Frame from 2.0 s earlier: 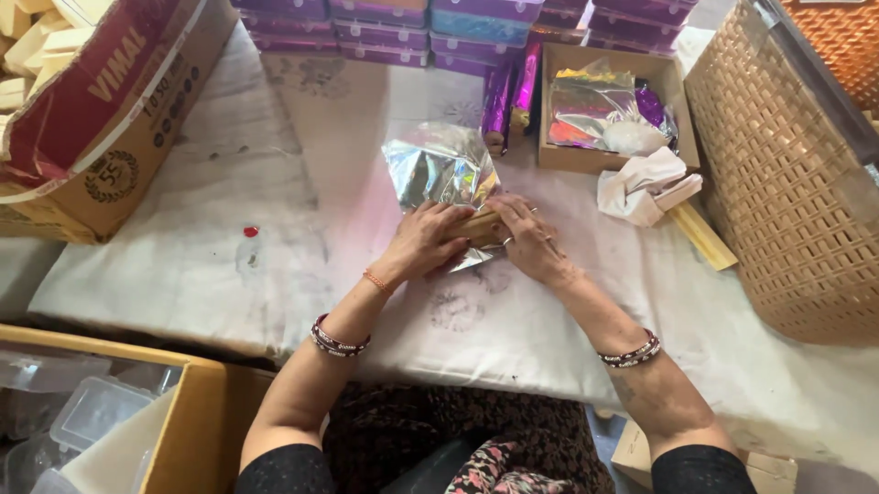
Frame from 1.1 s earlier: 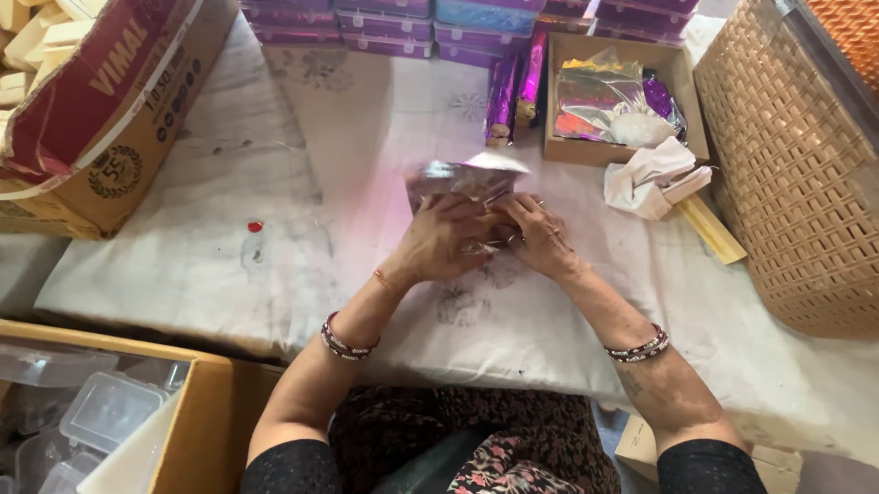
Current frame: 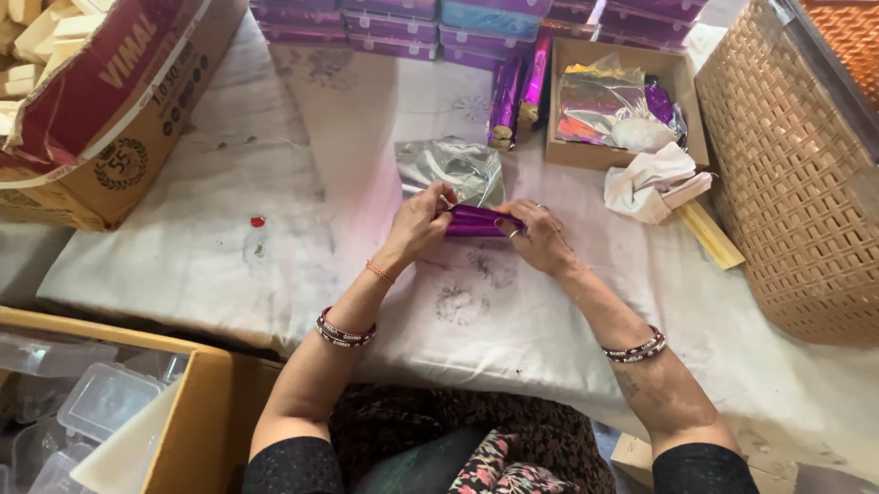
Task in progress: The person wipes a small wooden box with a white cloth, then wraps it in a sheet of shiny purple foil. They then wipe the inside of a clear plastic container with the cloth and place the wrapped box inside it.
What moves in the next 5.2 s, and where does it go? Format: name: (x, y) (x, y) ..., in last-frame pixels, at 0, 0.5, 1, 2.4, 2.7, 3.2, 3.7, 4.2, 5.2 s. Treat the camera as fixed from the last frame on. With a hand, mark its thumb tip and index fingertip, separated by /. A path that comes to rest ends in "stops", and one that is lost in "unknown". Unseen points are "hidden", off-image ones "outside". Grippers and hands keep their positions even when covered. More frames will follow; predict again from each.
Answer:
shiny purple and silver foil sheet: (460, 195) (463, 200) (458, 195) (467, 202) (473, 206) (472, 202) (492, 195) stops
left hand: (446, 212)/(449, 199) (443, 210)/(451, 197) (428, 204)/(440, 191) (465, 237)/(468, 216) (467, 240)/(470, 220) (468, 239)/(469, 220) (489, 234)/(492, 211) (485, 234)/(485, 210) (477, 228)/(475, 209)
right hand: (500, 225)/(496, 213) (521, 207)/(523, 200) (503, 236)/(486, 215) (512, 230)/(497, 204) (517, 205)/(514, 179) (512, 201)/(504, 197) (555, 181)/(544, 186) (560, 180)/(549, 204) (522, 224)/(514, 204)

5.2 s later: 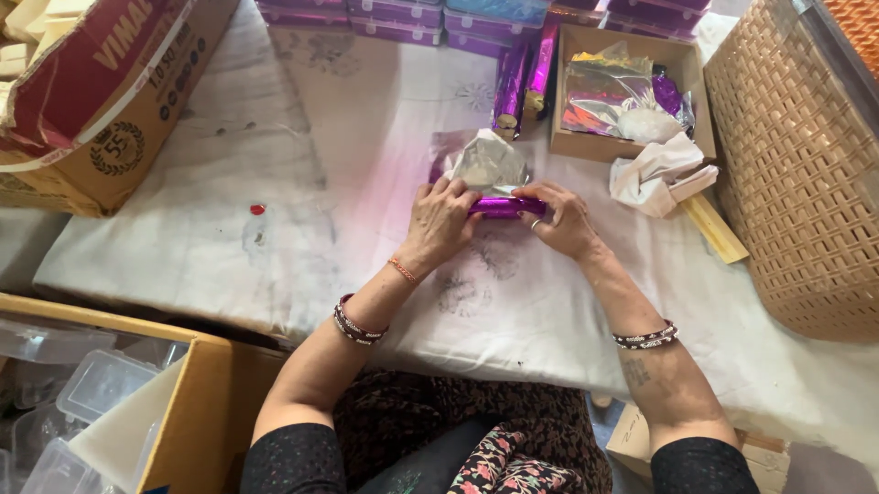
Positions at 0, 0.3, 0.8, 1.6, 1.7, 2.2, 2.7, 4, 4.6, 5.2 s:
shiny purple and silver foil sheet: (489, 188) (488, 186) (488, 185) (489, 195) (489, 196) (489, 193) (490, 205) (490, 199) (516, 157) (492, 166)
left hand: (479, 218)/(477, 200) (477, 207)/(468, 194) (469, 209)/(468, 182) (467, 199)/(466, 196) (467, 196)/(464, 194) (475, 211)/(464, 182) (471, 213)/(465, 193) (461, 214)/(468, 186) (449, 146)/(453, 116) (495, 183)/(503, 172)
right hand: (524, 215)/(517, 194) (522, 207)/(517, 188) (523, 209)/(523, 182) (527, 204)/(526, 193) (528, 200)/(528, 188) (523, 210)/(522, 183) (528, 211)/(523, 195) (534, 198)/(533, 182) (542, 192)/(546, 173) (529, 198)/(525, 183)

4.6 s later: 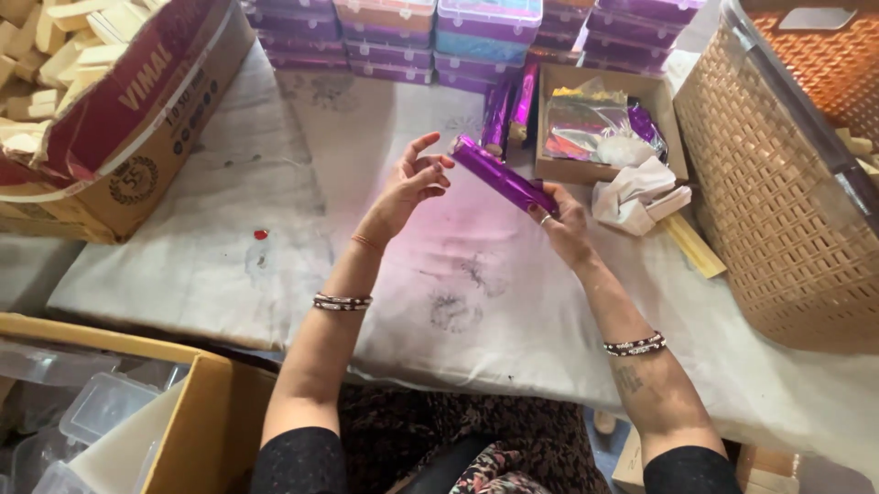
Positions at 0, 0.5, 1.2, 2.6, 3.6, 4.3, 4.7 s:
shiny purple and silver foil sheet: (503, 177) (479, 188) (481, 191) (497, 199) (474, 166) (460, 110) (474, 111)
left hand: (438, 167)/(442, 140) (483, 201)/(490, 191) (484, 200)/(495, 194) (465, 189)/(462, 182) (455, 185)/(452, 165) (459, 120)/(445, 115) (471, 124)/(462, 121)
right hand: (528, 209)/(531, 192) (515, 214)/(512, 201) (517, 215)/(517, 204) (543, 203)/(540, 192) (554, 195)/(558, 185) (534, 212)/(535, 198) (531, 215)/(531, 204)

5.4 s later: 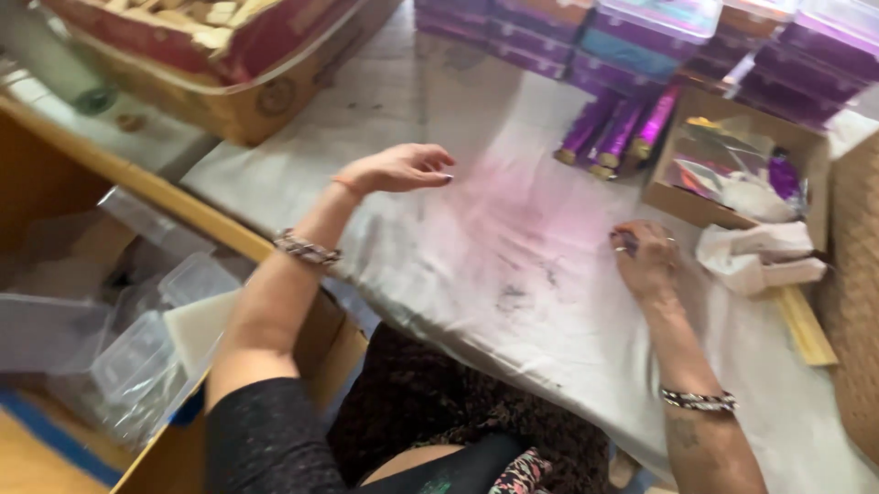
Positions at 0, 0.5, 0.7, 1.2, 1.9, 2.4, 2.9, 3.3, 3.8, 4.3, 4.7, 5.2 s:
clear plastic container: (48, 332) (48, 332) (15, 370) (13, 332) (26, 319) (37, 298) outside outside (479, 172) (555, 197) (556, 195) (603, 241)
white cloth: (753, 257) (753, 257) (753, 257) (753, 257) (753, 257) (753, 257) (753, 257) (753, 257) (753, 257) (753, 257) (748, 252) (581, 239)
left hand: (447, 181)/(451, 166) (103, 264)/(73, 239) (56, 343)/outside (34, 329)/outside (44, 307)/(49, 313) (41, 292)/outside (47, 293)/outside outside (461, 207)/(496, 202) (556, 225)/(560, 221) (523, 189)/(499, 160) (553, 240)/(554, 199)
right hand: (615, 238)/(618, 230) (610, 240)/(615, 235) (612, 242)/(616, 235) (610, 242)/(615, 234) (609, 245)/(614, 233) (609, 245)/(613, 234) (606, 245)/(610, 232) (604, 245)/(607, 231) (611, 251)/(615, 234) (629, 233)/(629, 228) (719, 241)/(753, 213) (531, 252)/(550, 221)

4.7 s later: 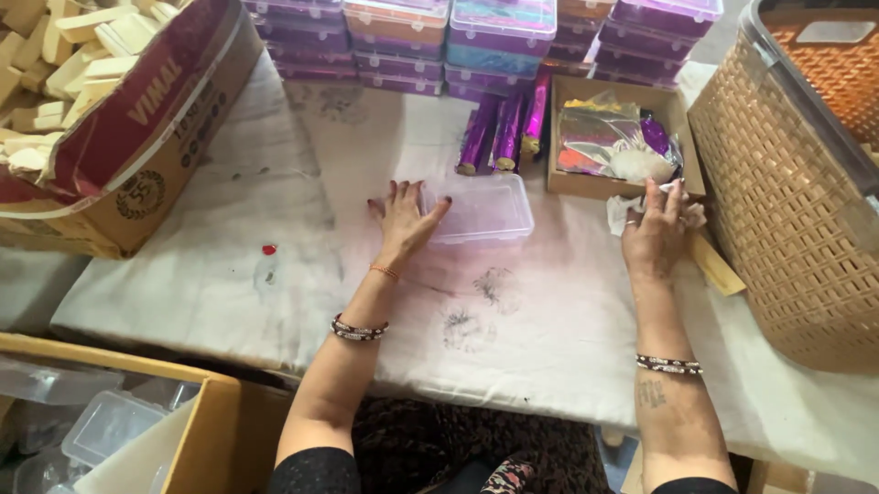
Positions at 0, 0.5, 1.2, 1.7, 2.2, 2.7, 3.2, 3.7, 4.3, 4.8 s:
clear plastic container: (477, 209) (528, 242) (514, 235) (532, 247) (523, 239) (516, 242) (485, 220) (491, 222) (508, 240) (516, 239)
white cloth: (657, 210) (512, 237) (594, 193) (512, 223) (602, 194) (555, 195) (552, 209) (549, 216) (554, 223) (563, 227)
left hand: (447, 204)/(418, 181) (486, 248)/(478, 208) (489, 240)/(477, 202) (497, 254)/(492, 214) (500, 250)/(488, 197) (500, 250)/(484, 206) (454, 210)/(441, 178) (466, 213)/(450, 186) (482, 232)/(471, 198) (483, 237)/(480, 215)
right hand: (629, 210)/(649, 179) (468, 268)/(478, 234) (579, 205)/(584, 193) (505, 244)/(497, 212) (587, 207)/(598, 193) (524, 216)/(531, 186) (552, 212)/(546, 205) (570, 215)/(551, 200) (584, 206)/(548, 204) (596, 206)/(561, 199)

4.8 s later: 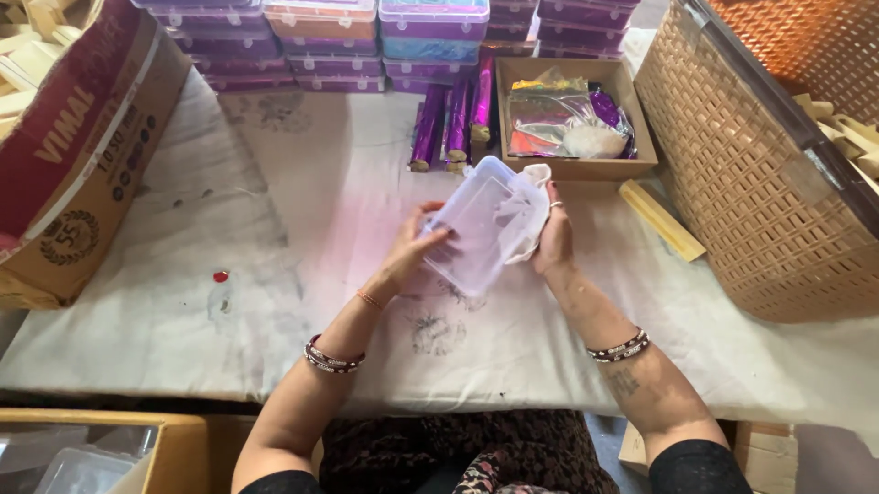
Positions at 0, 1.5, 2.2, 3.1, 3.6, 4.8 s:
clear plastic container: (478, 226) (501, 226) (493, 235) (473, 214) (482, 239) (425, 186)
white cloth: (526, 209) (450, 239) (538, 186) (526, 204) (520, 196) (481, 241)
left hand: (444, 228)/(439, 206) (462, 260)/(454, 199) (461, 249)/(459, 208) (430, 220)/(432, 192) (439, 233)/(444, 205) (423, 216)/(405, 178)
right hand: (552, 184)/(518, 181) (441, 266)/(456, 222) (549, 178)/(529, 174) (538, 187)/(515, 174) (537, 180)/(508, 177) (490, 218)/(466, 211)

